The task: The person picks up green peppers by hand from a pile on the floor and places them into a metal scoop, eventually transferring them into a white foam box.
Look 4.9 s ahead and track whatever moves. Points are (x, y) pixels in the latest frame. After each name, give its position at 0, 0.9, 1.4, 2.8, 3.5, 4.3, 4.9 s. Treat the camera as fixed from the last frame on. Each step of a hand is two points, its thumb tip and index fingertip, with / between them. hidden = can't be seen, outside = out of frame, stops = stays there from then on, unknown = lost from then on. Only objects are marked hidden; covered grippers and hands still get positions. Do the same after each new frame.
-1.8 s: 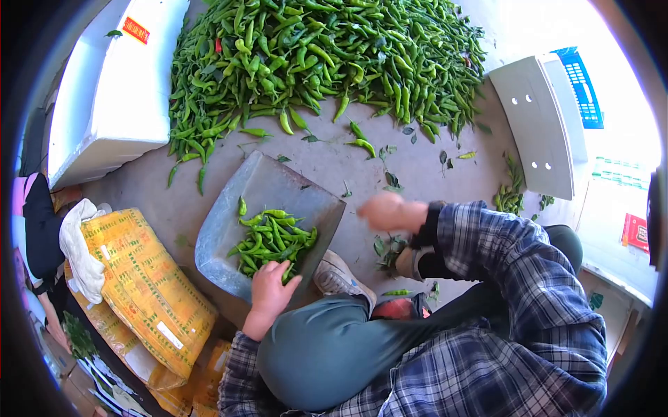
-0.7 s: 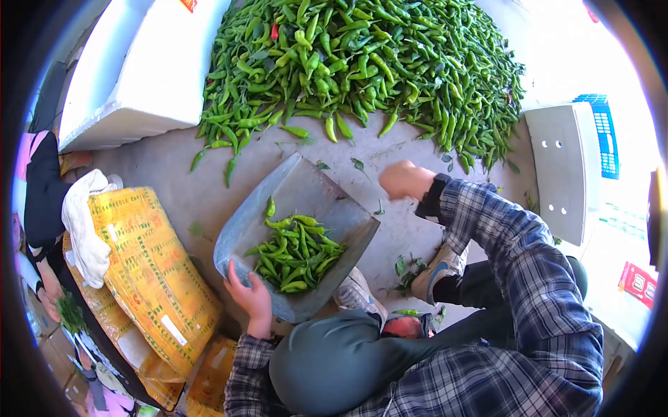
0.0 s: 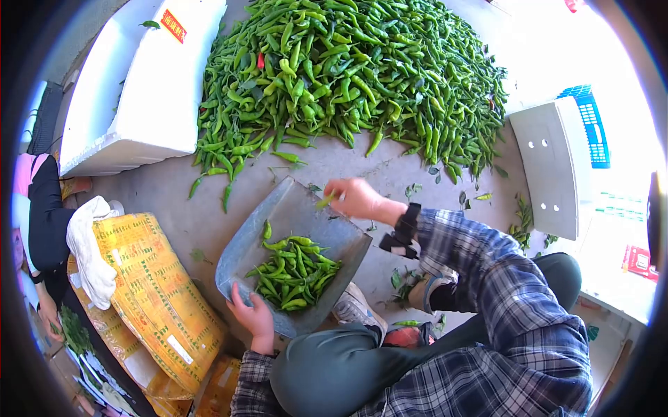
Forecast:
metal scoop: (291, 255) (292, 256) (293, 256) (292, 257) (293, 256) (293, 256) (283, 244)
light green pepper: (326, 200) (340, 243) stops
right hand: (336, 200)/(329, 187) (387, 190)/(371, 164) (410, 175)/(410, 168) (351, 196)/(347, 188) (396, 173)/(397, 159) (406, 198)/(408, 187) (529, 156)/(529, 151)

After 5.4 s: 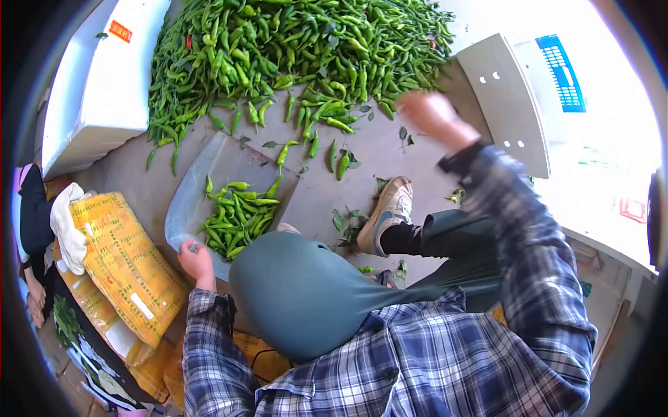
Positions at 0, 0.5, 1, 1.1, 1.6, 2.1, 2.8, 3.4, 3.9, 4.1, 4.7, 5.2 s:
bent light green pepper: (284, 152) (284, 152) (284, 152) (284, 152) (284, 152) (284, 152) (264, 174) hidden hidden hidden hidden hidden
plump green pepper: (342, 165) (344, 167) (344, 144) (340, 139) (336, 143) (323, 138) hidden hidden hidden hidden hidden hidden
right hand: (412, 107)/(408, 104) (352, 170)/(346, 168) (338, 156)/(345, 161) (335, 148)/(340, 154) (327, 148)/(339, 147) (310, 147)/(325, 147) (263, 178)/(267, 172) (301, 127)/(312, 122) (260, 131)/(273, 124) (256, 136)/(269, 132) (258, 117)/(253, 106) (240, 147)/(240, 133)

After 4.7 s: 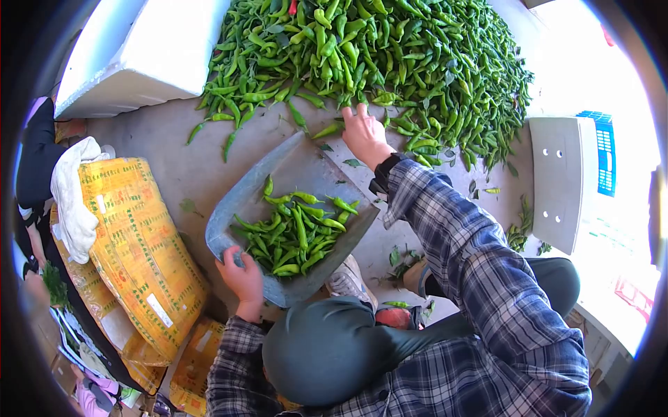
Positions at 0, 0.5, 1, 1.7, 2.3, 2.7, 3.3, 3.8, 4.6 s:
long light green pepper: hidden hidden hidden hidden hidden (384, 178) (392, 181) (392, 195) (292, 164)
right hand: (352, 130)/(350, 115) (336, 164)/(337, 146) (331, 141)/(340, 136) (336, 145)/(336, 140) (413, 146)/(413, 134) (402, 158)/(391, 141) (404, 196)/(383, 179) (400, 203)/(390, 193) (423, 163)/(417, 148)

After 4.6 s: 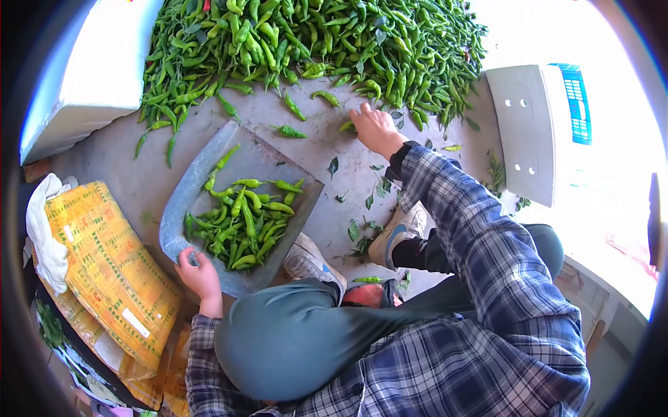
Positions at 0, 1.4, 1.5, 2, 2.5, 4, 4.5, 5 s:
stubby dark green pepper: (289, 131) (289, 131) (289, 131) (289, 131) (289, 131) (287, 176) hidden hidden
left hand: (196, 255)/(189, 249) (196, 255)/(189, 249) (196, 254)/(189, 248) (196, 252)/(189, 247) (193, 240)/(187, 237) (196, 254)/(190, 249) (195, 249)/(190, 244) (197, 255)/(191, 251)
right hand: (364, 129)/(356, 114) (385, 128)/(376, 118) (386, 130)/(377, 120) (386, 123)/(389, 119) (300, 161)/(294, 136) (273, 172)/(280, 171) (450, 118)/(452, 116) (474, 87)/(475, 68)

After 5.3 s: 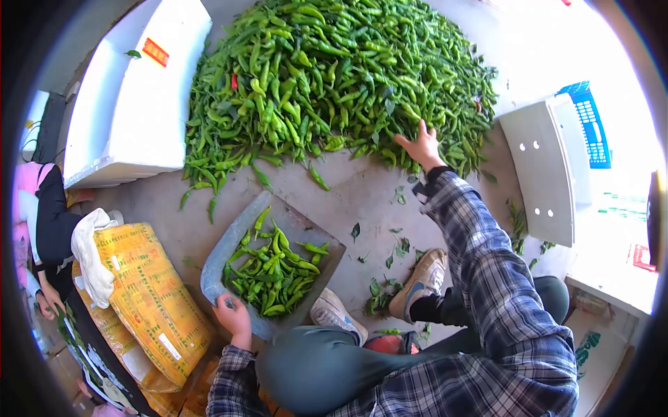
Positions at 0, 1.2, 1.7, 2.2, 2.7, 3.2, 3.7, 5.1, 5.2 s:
right hand: (398, 139)/(423, 119) (353, 214)/(351, 209) (271, 232)/(275, 226) (317, 188)/(313, 184) (359, 236)/(353, 233) (333, 229)/(332, 219) (320, 245)/(314, 235) (342, 202)/(351, 194) (338, 208)/(346, 195)

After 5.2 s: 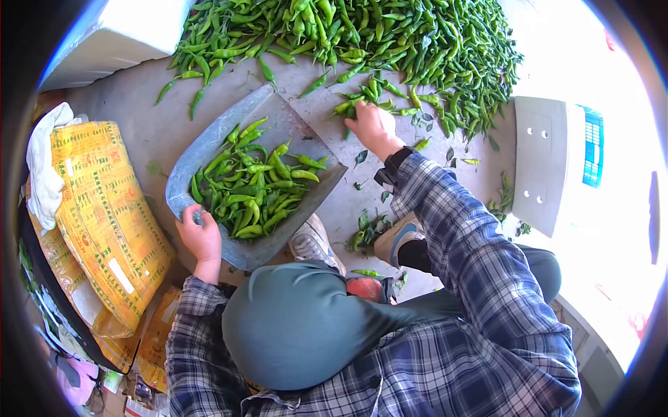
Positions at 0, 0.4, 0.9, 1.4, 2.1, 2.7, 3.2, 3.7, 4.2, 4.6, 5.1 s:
handful of green peppers: (349, 107) (341, 114) (311, 127) (239, 187) hidden hidden hidden hidden hidden hidden hidden
right hand: (349, 123)/(360, 111) (350, 117)/(351, 105) (308, 139)/(310, 139) (240, 206)/(245, 189) (265, 211)/(264, 203) (257, 199)/(265, 189) (347, 187)/(341, 181) (606, 175)/(611, 173) (407, 153)/(409, 149) (424, 147)/(425, 138) (367, 107)/(371, 92)

